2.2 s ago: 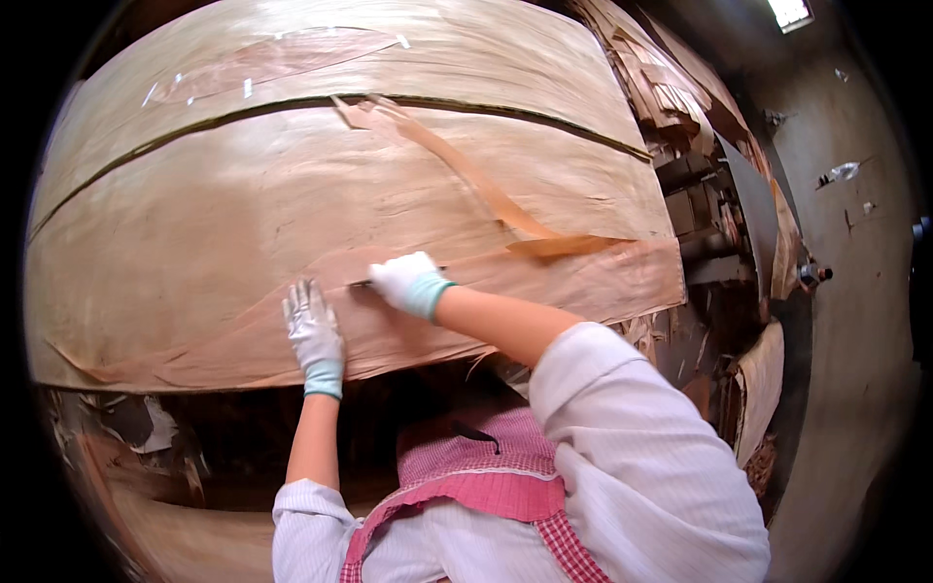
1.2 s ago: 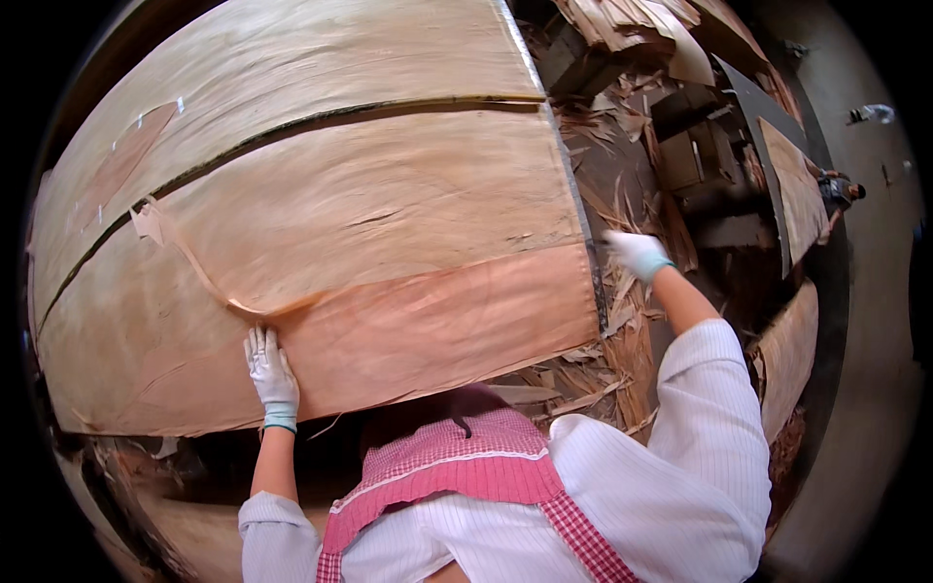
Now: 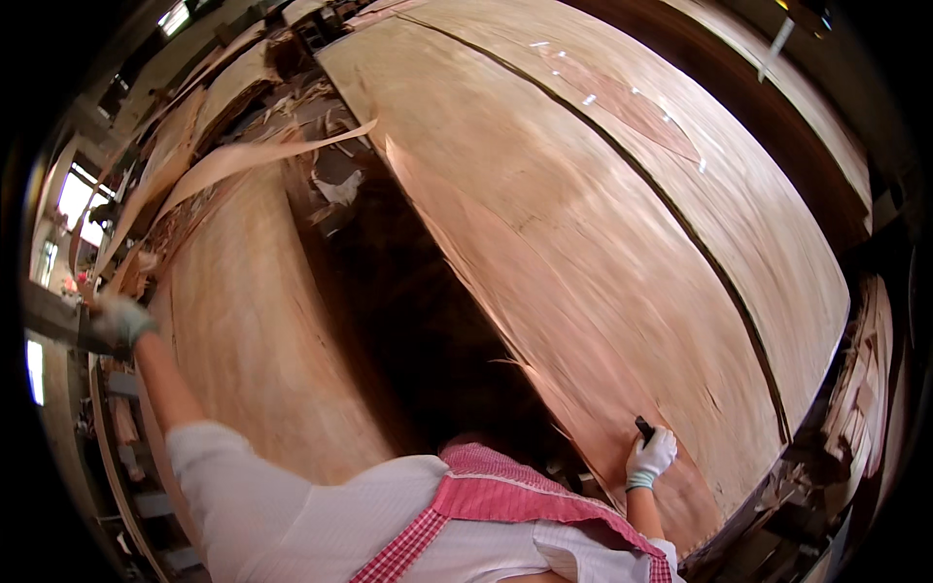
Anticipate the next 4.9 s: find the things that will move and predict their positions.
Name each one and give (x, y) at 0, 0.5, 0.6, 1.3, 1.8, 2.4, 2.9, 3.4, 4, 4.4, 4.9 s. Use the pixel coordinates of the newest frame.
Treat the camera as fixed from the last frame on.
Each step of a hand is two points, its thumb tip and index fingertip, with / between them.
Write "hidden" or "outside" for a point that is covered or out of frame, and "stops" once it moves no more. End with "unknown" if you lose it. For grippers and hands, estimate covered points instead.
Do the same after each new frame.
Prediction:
small black knife: (644, 429) (648, 422) (649, 422) (656, 425) (800, 204) (758, 106) (632, 208) (480, 383) (395, 397) (362, 216) (389, 199)
long narrow veneer strip: (197, 175) (395, 398) (384, 382) hidden hidden hidden hidden hidden hidden hidden hidden
white tape strip: (774, 50) (774, 50) (774, 50) (774, 50) (774, 50) (768, 62) (692, 88) (544, 189) (321, 330) (343, 200) (378, 169)
left hand: (104, 290)/(106, 292) (385, 392)/(385, 393) (366, 355)/(359, 348) (491, 251)/(492, 252) (491, 237)/(494, 232) (606, 111)/(613, 102) (740, 18)/(749, 36) (604, 13)/(633, 28) (383, 358)/(430, 359) (361, 183)/(367, 188) (399, 147)/(399, 141)
right hand: (645, 434)/(654, 430) (649, 433)/(658, 426) (649, 434)/(659, 427) (654, 430)/(664, 430) (789, 184)/(783, 196) (749, 97)/(745, 97) (626, 196)/(624, 203) (479, 378)/(489, 381) (396, 367)/(392, 368) (356, 206)/(365, 207) (382, 195)/(380, 200)

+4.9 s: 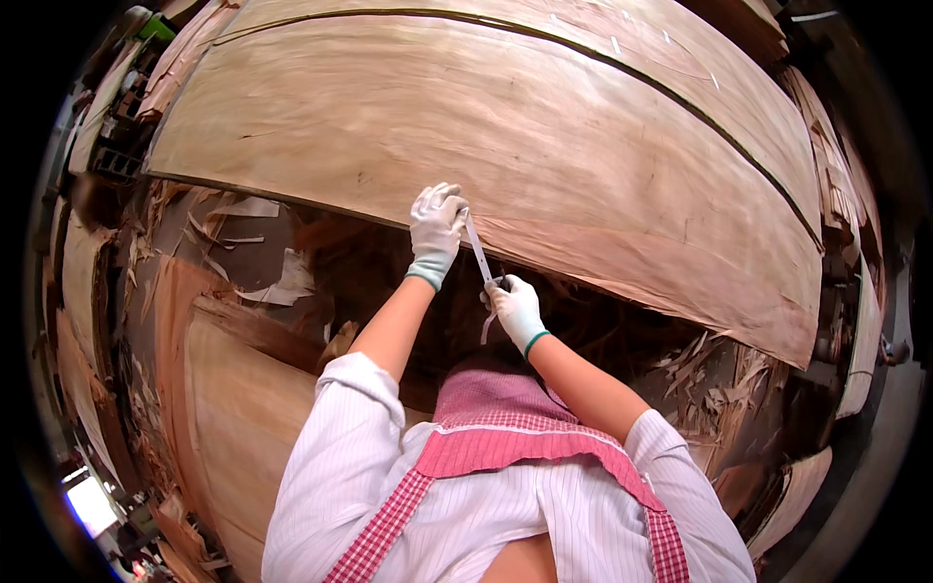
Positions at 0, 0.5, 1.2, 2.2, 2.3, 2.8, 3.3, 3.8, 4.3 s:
small black knife: (503, 284) (586, 253) (644, 255) (727, 389) (719, 385) (741, 348) (791, 347) (784, 362) (784, 340)
white tape strip: (481, 262) (552, 258) (628, 274) (735, 367) (724, 357) (752, 315) (798, 331) (789, 347) (794, 317)
left hand: (464, 210)/(460, 203) (484, 224)/(491, 198) (611, 255)/(624, 229) (728, 336)/(726, 337) (714, 314)/(713, 315) (748, 274)/(756, 259) (766, 323)/(762, 323) (781, 326)/(780, 326) (785, 308)/(792, 287)
right hand: (488, 285)/(488, 291) (568, 254)/(569, 262) (629, 248)/(630, 257) (726, 381)/(723, 381) (718, 379)/(713, 384) (736, 341)/(732, 347) (788, 346)/(787, 350) (784, 358)/(780, 359) (784, 338)/(783, 340)

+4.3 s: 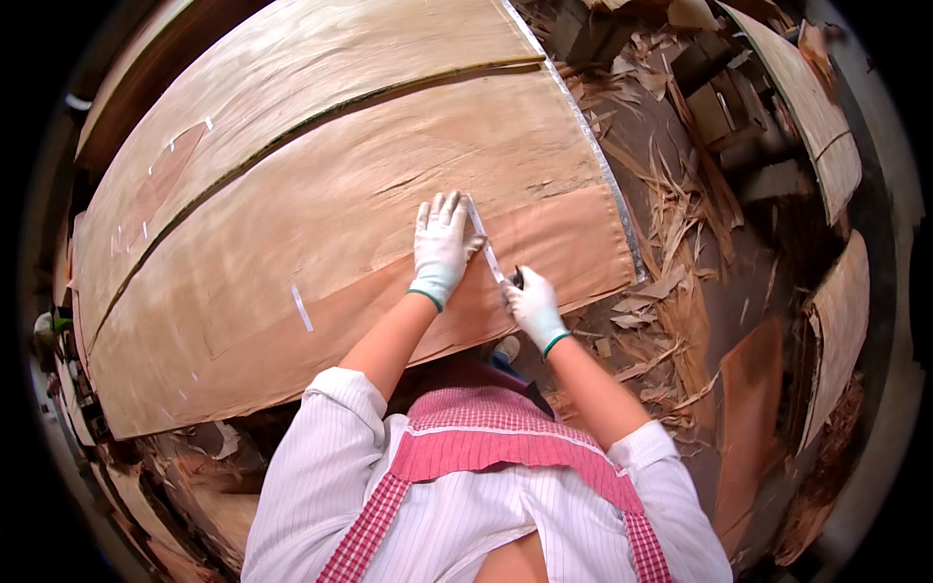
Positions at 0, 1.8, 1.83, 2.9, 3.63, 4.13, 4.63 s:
small black knife: (518, 278) (439, 214) (438, 219) (524, 299) (499, 129) (507, 142) (540, 227)
large pale veneer sheet: (313, 153) (313, 153) (313, 153) (300, 164) (249, 190) (274, 164) (254, 185)
reddish veneer patch strip: (423, 306) (423, 306) (423, 306) (395, 289) (296, 242) (343, 221) (366, 289)
ragged forked veneer scrap: hidden hidden hidden hidden (428, 335) (403, 369) (384, 409)
left hand: (478, 233)/(462, 195) (442, 254)/(426, 219) (440, 255)/(426, 221) (413, 350)/(415, 350) (428, 371)/(431, 365) (405, 426)/(413, 419) (401, 445)/(402, 443)
right hand: (514, 276)/(518, 279) (443, 224)/(456, 219) (443, 226)/(456, 219) (533, 294)/(529, 288) (508, 138)/(483, 116) (506, 147)/(493, 124) (533, 236)/(540, 234)

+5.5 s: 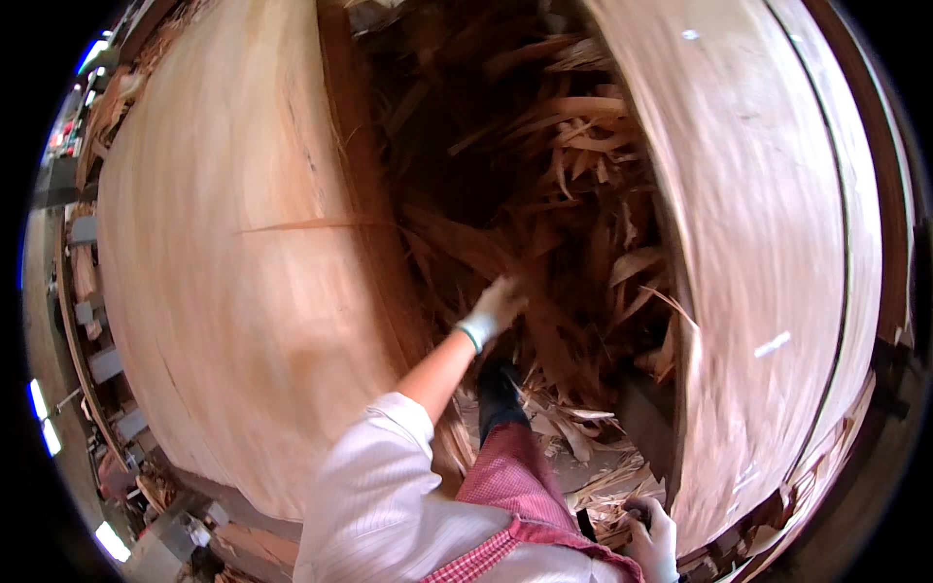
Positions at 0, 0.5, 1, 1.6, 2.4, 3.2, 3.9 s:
small black knife: (639, 514) (628, 566) outside (674, 566) (811, 469) (827, 423) (839, 374)
large pale veneer sheet: (809, 219) (809, 219) (809, 219) (809, 219) (809, 219) (789, 267) (786, 193)
reddish veneer patch strip: (722, 357) (722, 357) (722, 357) (722, 357) (722, 357) (625, 465) (786, 270)
long bamboo stick: (837, 175) (837, 175) (837, 175) (837, 175) (837, 175) (837, 175) (722, 417)
left hand: (520, 297)/(516, 280) (438, 337)/(435, 329) (715, 533)/(725, 524) (786, 464)/(794, 453) (750, 464)/(746, 453) (651, 546)/(638, 553) (774, 485)/(771, 479)
right hand: (640, 519)/(634, 501) (623, 572)/(625, 563) outside (674, 567)/(672, 563) (810, 473)/(810, 465) (799, 483)/(797, 475) (832, 382)/(829, 382)

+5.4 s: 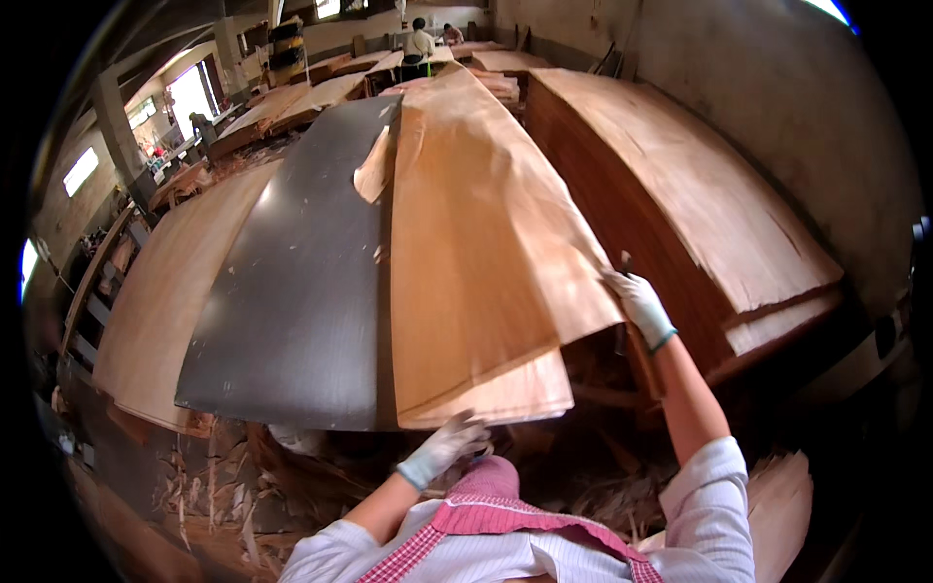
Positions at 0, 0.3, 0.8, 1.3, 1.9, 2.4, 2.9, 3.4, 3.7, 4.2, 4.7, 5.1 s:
small black knife: (624, 264) (744, 252) (805, 235) (826, 230) (839, 241) (833, 254) (827, 259) (822, 258) (821, 257) (818, 261) (813, 265) (818, 268)
large pale veneer sheet: (481, 233) (563, 214) (645, 187) (689, 179) (710, 199) (715, 210) (709, 211) (705, 212) (701, 214) (689, 241) (699, 251) (712, 259)
long bamboo stick: (583, 226) (755, 331) (792, 223) (833, 271) (821, 220) (821, 236) hidden hidden hidden hidden hidden hidden
left hand: (474, 424)/(480, 416) (479, 393)/(508, 389) (560, 312)/(562, 307) (659, 240)/(648, 233) (765, 270)/(750, 254) (766, 290)/(755, 280) (748, 291)/(737, 286) (733, 292)/(726, 288) (748, 281)/(736, 277) (721, 308)/(720, 312) (715, 315)/(714, 321) (721, 317)/(717, 324)
right hand: (609, 272)/(600, 277) (732, 259)/(725, 259) (797, 237)/(794, 242) (822, 233)/(822, 238) (836, 242)/(839, 244) (833, 254)/(834, 255) (826, 261)/(829, 262) (822, 260)/(824, 261) (822, 259)/(824, 259) (818, 263)/(819, 260) (815, 267)/(815, 264) (817, 269)/(820, 271)

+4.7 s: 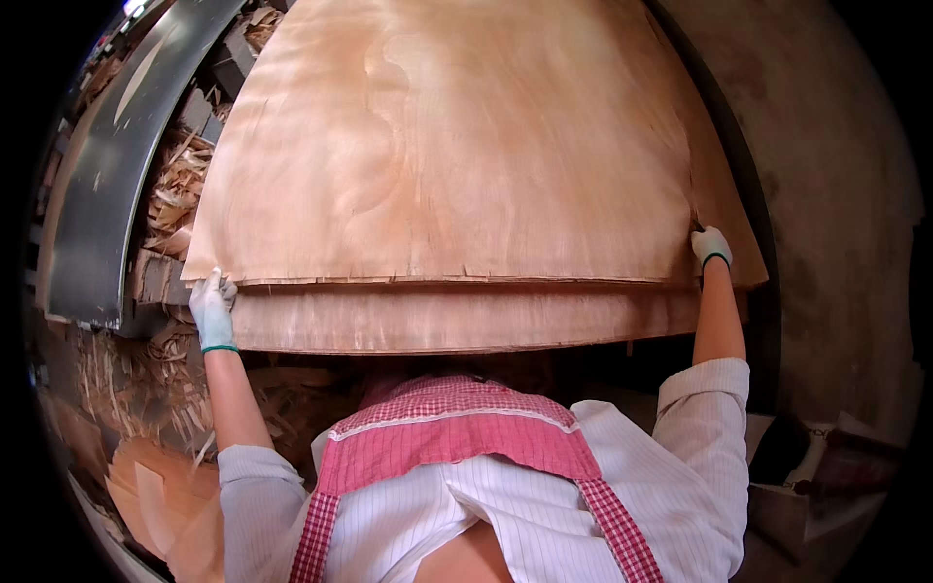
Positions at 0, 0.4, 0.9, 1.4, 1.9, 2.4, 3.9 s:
small black knife: (698, 227) (704, 240) (727, 330) (780, 356) (734, 246) (357, 205) (90, 330)
large pale veneer sheet: (452, 124) (471, 141) (482, 79) (495, 86) (451, 71) (459, 29) (459, 29)
long bamboo stick: hidden hidden (702, 162) (748, 110) (639, 9) (278, 91) (86, 268)
left hand: (215, 267)/(218, 274) (204, 276)/(212, 281) (351, 274)/(329, 254) (344, 270)/(325, 251) (353, 267)/(328, 250) (273, 381)/(277, 363) (110, 469)/(111, 471)
right hand: (698, 234)/(707, 229) (697, 240)/(710, 246) (722, 326)/(724, 333) (777, 358)/(784, 362) (727, 243)/(732, 252) (335, 200)/(342, 231) (90, 336)/(92, 342)

